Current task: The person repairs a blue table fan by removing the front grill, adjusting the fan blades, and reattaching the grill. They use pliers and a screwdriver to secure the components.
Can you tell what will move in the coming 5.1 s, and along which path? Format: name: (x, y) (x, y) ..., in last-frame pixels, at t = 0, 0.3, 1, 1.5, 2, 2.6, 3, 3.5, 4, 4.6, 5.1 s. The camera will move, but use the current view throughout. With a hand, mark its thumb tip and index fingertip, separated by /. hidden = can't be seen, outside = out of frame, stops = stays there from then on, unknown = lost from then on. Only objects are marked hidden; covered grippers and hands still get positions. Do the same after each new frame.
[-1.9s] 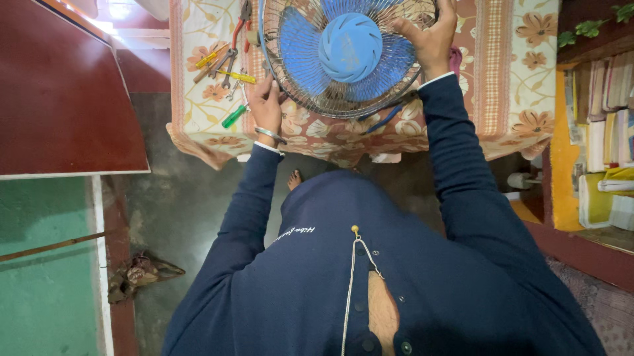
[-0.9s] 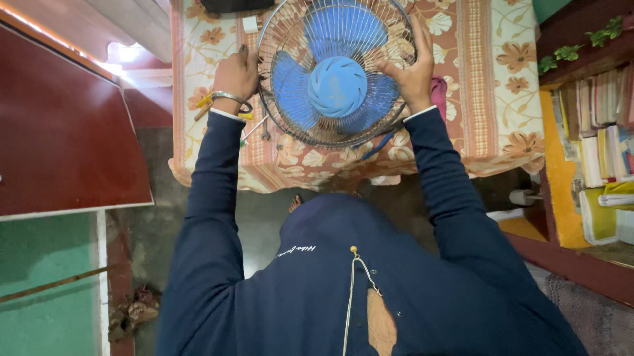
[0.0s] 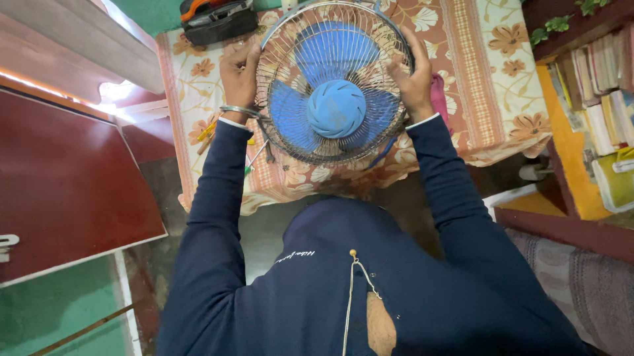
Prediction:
blue table fan with wire grill: (335, 93) (336, 96) (352, 73) (339, 59) stops
grey-blue grill rim band: (322, 2) outside outside outside outside outside outside outside outside outside outside
left hand: (258, 48)/(260, 52) (262, 42)/(263, 49) outside outside outside outside outside outside outside outside outside
right hand: (387, 64)/(402, 28) (399, 31)/(399, 27) outside outside outside outside outside outside outside outside outside

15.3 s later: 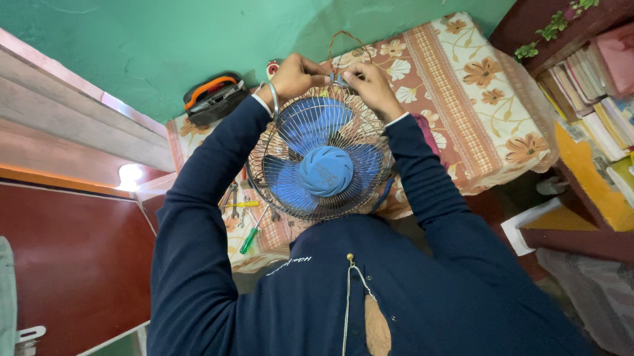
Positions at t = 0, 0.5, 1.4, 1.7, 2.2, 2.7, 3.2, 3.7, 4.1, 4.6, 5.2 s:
right hand: (345, 75)/(346, 80) (345, 74)/(346, 78) (346, 76)/(346, 78) (348, 77)/(347, 78) (345, 76)/(345, 82) (346, 77)/(346, 81) (347, 74)/(346, 79) (346, 75)/(346, 83) (345, 76)/(345, 82) (338, 81)/(336, 77) (334, 85)/(332, 76)

